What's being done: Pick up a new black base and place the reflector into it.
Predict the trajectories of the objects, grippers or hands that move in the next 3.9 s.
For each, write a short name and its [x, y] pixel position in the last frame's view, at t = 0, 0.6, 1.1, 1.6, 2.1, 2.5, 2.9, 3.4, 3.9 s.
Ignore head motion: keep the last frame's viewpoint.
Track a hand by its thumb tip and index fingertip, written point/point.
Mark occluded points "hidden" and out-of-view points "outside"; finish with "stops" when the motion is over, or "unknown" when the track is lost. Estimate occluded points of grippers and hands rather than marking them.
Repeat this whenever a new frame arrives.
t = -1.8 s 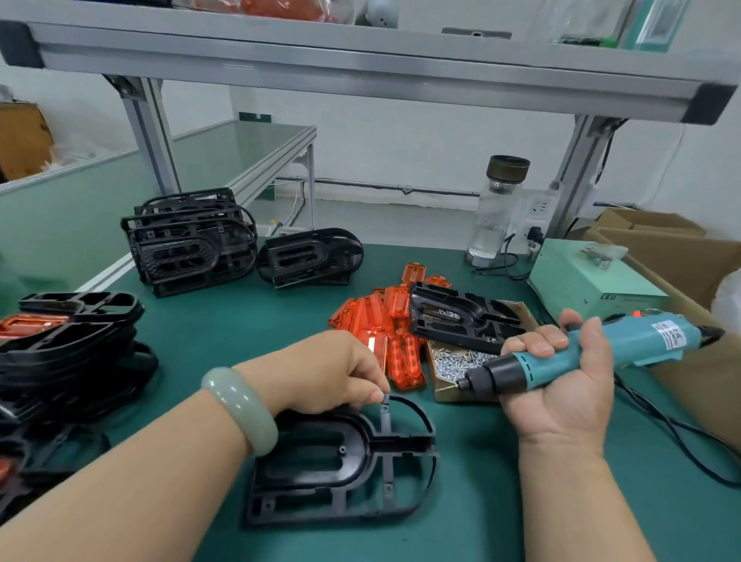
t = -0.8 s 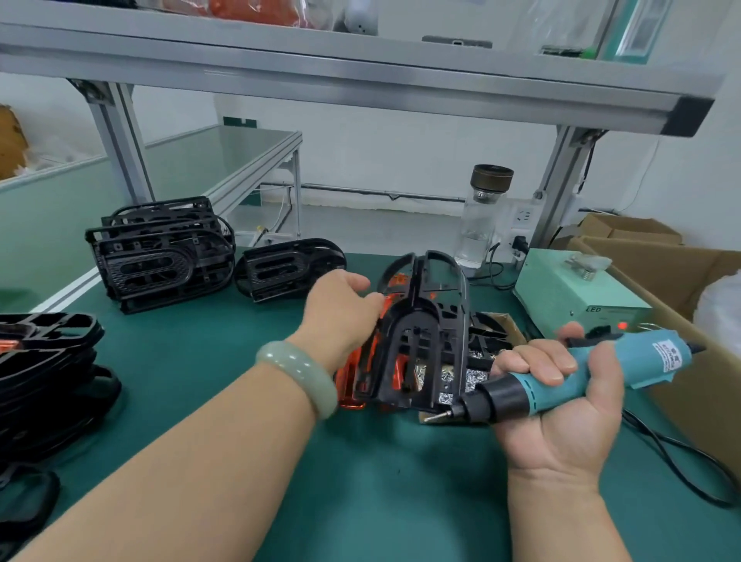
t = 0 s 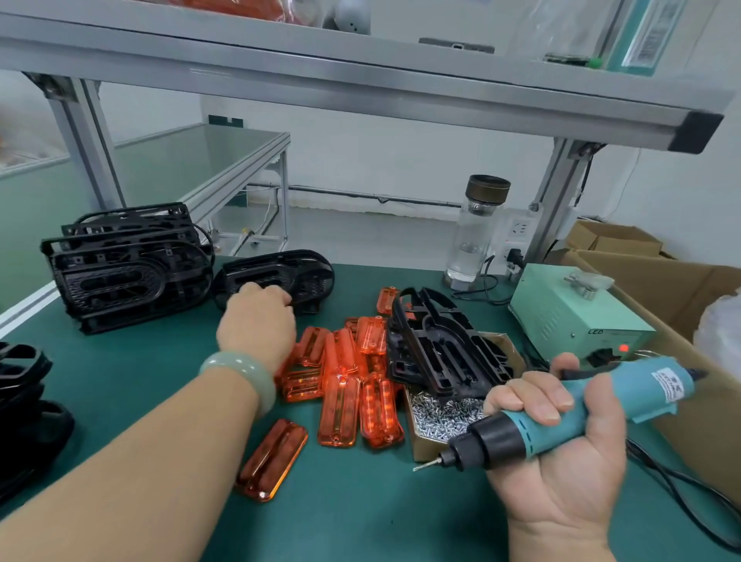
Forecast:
teal electric screwdriver: [573, 415] [564, 412] [565, 423] [566, 417] [580, 425] [579, 427] [565, 420] [561, 426] [556, 422]
black plastic base: [276, 279] [269, 303] [244, 328] [283, 354] [308, 458] [344, 550] [347, 560] outside outside
black plastic base: hidden [271, 291] [253, 321] [239, 335] [223, 351] stops
orange reflector: [273, 460] [273, 460] [273, 460] [273, 460] [273, 460] [272, 453] [271, 446] [269, 438] [259, 405]
left hand: [286, 302]/[286, 295] [258, 335]/[246, 335] [216, 372]/[212, 376] [193, 324]/[217, 338] [247, 374]/[261, 406] [317, 470]/[317, 456] [325, 476]/[324, 455] [277, 444]/[252, 447] [272, 421]/[277, 400]
right hand: [602, 380]/[569, 358] [589, 377]/[559, 359] [590, 389]/[549, 363] [573, 374]/[552, 370] [608, 388]/[573, 370] [611, 391]/[573, 367] [579, 377]/[557, 370] [586, 387]/[550, 369] [572, 377]/[548, 372]

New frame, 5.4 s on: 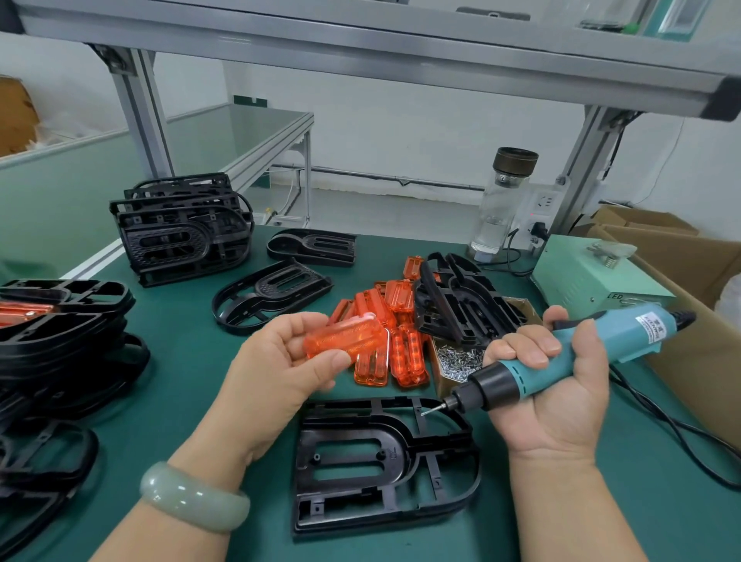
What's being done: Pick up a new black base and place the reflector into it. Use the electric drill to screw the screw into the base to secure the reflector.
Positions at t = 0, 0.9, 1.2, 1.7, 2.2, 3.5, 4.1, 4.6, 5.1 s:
teal electric screwdriver: [567, 356] [566, 356] [567, 357] [568, 355] [577, 353] [587, 352] [571, 361] [542, 366] [544, 368]
orange reflector: [344, 338] [353, 443] [355, 460] [357, 458] [365, 451] stops
left hand: [346, 362]/[333, 317] [372, 419]/[387, 390] [385, 432]/[388, 424] [354, 455]/[360, 433] [363, 440]/[373, 435] [462, 335]/[464, 347] [347, 361]/[347, 361] [373, 394]/[381, 373] [380, 387]/[391, 387]
right hand: [579, 319]/[557, 315] [587, 325]/[552, 310] [587, 324]/[552, 311] [587, 322]/[552, 310] [594, 323]/[560, 310] [599, 319]/[569, 308] [578, 320]/[562, 315] [554, 321]/[534, 323] [557, 322]/[538, 324]

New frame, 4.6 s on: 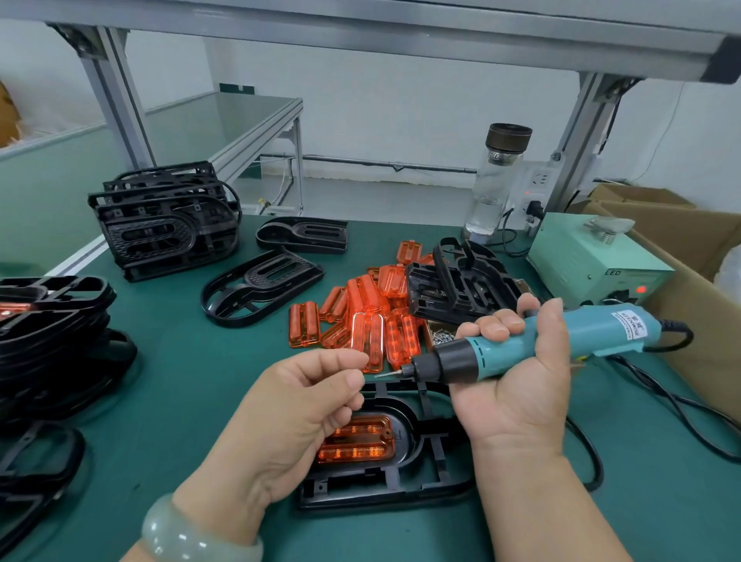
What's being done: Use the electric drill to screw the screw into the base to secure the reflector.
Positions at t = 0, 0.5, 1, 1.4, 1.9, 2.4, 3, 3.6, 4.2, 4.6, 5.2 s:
teal electric screwdriver: [538, 345] [540, 348] [542, 347] [542, 346] [541, 347] [565, 338] [552, 310] [540, 299] [500, 273] [486, 275] [493, 275]
small silver screw: hidden [381, 372] [382, 372] [381, 373] [387, 375] [398, 387] [395, 430] stops
left hand: [365, 381]/[373, 359] [372, 374]/[384, 373] [369, 366]/[381, 370] [372, 362]/[381, 393] [379, 372]/[387, 361] [373, 423]/[375, 416] [380, 422]/[391, 410] stops
right hand: [550, 298]/[530, 301] [554, 300]/[533, 303] [547, 297]/[530, 302] [543, 297]/[527, 301] [545, 297]/[527, 303] [544, 291]/[545, 305] [491, 294]/[493, 294] [468, 297]/[469, 289] [421, 299]/[422, 282] [399, 311]/[405, 294] [406, 311]/[415, 297]

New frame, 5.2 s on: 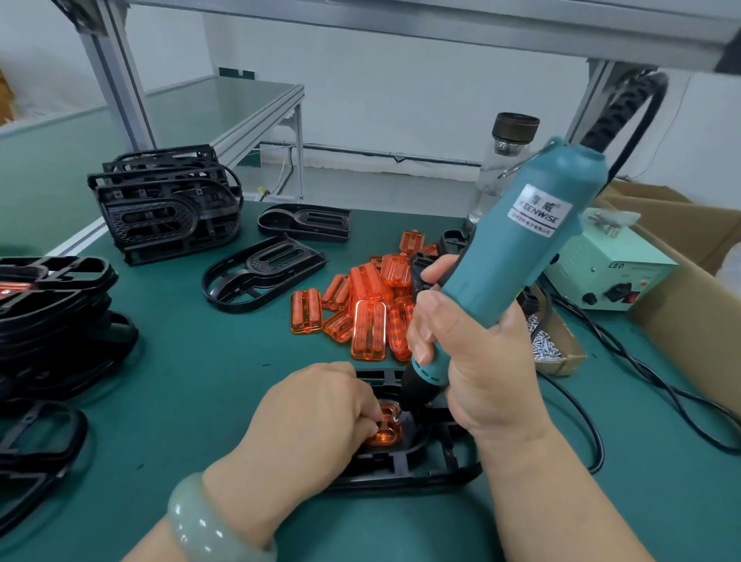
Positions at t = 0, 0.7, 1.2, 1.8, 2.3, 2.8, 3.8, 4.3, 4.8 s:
teal electric screwdriver: [504, 261] [528, 280] [557, 280] [593, 298] [590, 296] [586, 295] [582, 301] [570, 315] [551, 329]
left hand: [383, 406]/[392, 395] [385, 404]/[391, 390] [387, 403]/[395, 383] [388, 404]/[401, 392] [462, 316]/[478, 326] [455, 325]/[450, 329] [455, 265]/[453, 284] [355, 327]/[364, 318] [349, 333]/[360, 334]
right hand: [414, 296]/[424, 282] [440, 303]/[436, 275] [464, 291]/[465, 265] [539, 282]/[531, 271] [531, 284]/[523, 270] [523, 285]/[515, 271] [530, 284]/[519, 272] [529, 285]/[520, 273] [542, 289]/[533, 286]

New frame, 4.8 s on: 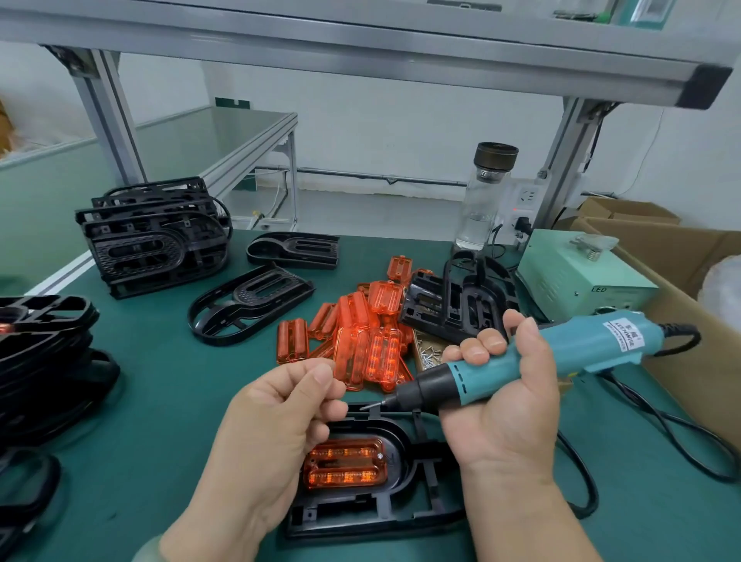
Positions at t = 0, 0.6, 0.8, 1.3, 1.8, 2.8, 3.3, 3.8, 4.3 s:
teal electric screwdriver: [530, 362] [523, 368] [520, 367] [517, 368] [521, 366] stops
black plastic base: [381, 472] [381, 472] [381, 472] [381, 472] [381, 472] [381, 472] [381, 472] [380, 473] [397, 471]
orange reflector: [345, 462] [345, 462] [345, 462] [345, 462] [345, 462] [345, 462] [345, 462] [345, 462] [364, 461]
small silver screw: [380, 455] [380, 455] [380, 455] [380, 455] [380, 455] [380, 455] [380, 455] [380, 455] [399, 454]
small silver screw: hidden hidden [372, 392] [372, 395] [372, 394] [369, 393] [368, 395] [362, 402] [351, 422]
left hand: [328, 370]/[341, 370] [350, 389]/[366, 388] [358, 395]/[374, 398] [365, 395]/[375, 400] [363, 387]/[372, 412] [359, 390]/[369, 397] [360, 397]/[364, 383] [319, 485]/[316, 443] [342, 482]/[345, 443]

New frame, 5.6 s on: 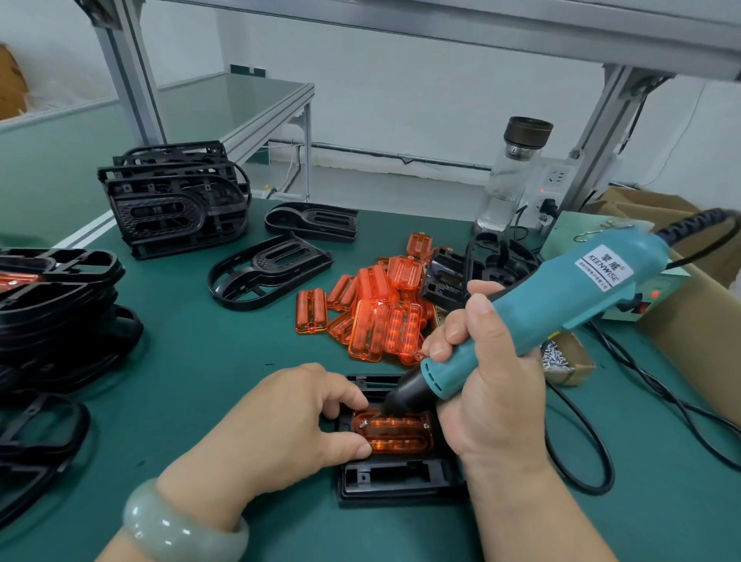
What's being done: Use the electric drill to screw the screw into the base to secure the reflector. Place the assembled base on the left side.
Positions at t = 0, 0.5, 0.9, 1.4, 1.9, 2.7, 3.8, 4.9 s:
teal electric screwdriver: [533, 311] [508, 288] [418, 253] [459, 268] [447, 272] [509, 289] [588, 318] [543, 333]
black plastic base: [423, 442] [423, 442] [423, 442] [423, 442] [423, 442] [423, 442] [428, 443] outside
orange reflector: [393, 431] [393, 431] [393, 431] [393, 431] [393, 431] [393, 431] [399, 435] outside
small silver screw: hidden hidden hidden hidden hidden [429, 428] hidden outside
left hand: [373, 448]/[373, 402] [376, 450]/[373, 405] [380, 453]/[385, 413] [381, 449]/[378, 409] [382, 448]/[385, 423] [375, 440]/[384, 391] [432, 382]/[436, 346] [32, 384]/[70, 356]
right hand: [467, 299]/[469, 290] [420, 302]/[422, 277] [337, 307]/[339, 275] [373, 312]/[382, 300] [356, 323]/[369, 312] [424, 307]/[410, 286] [591, 275]/[578, 275] [570, 289]/[550, 292]

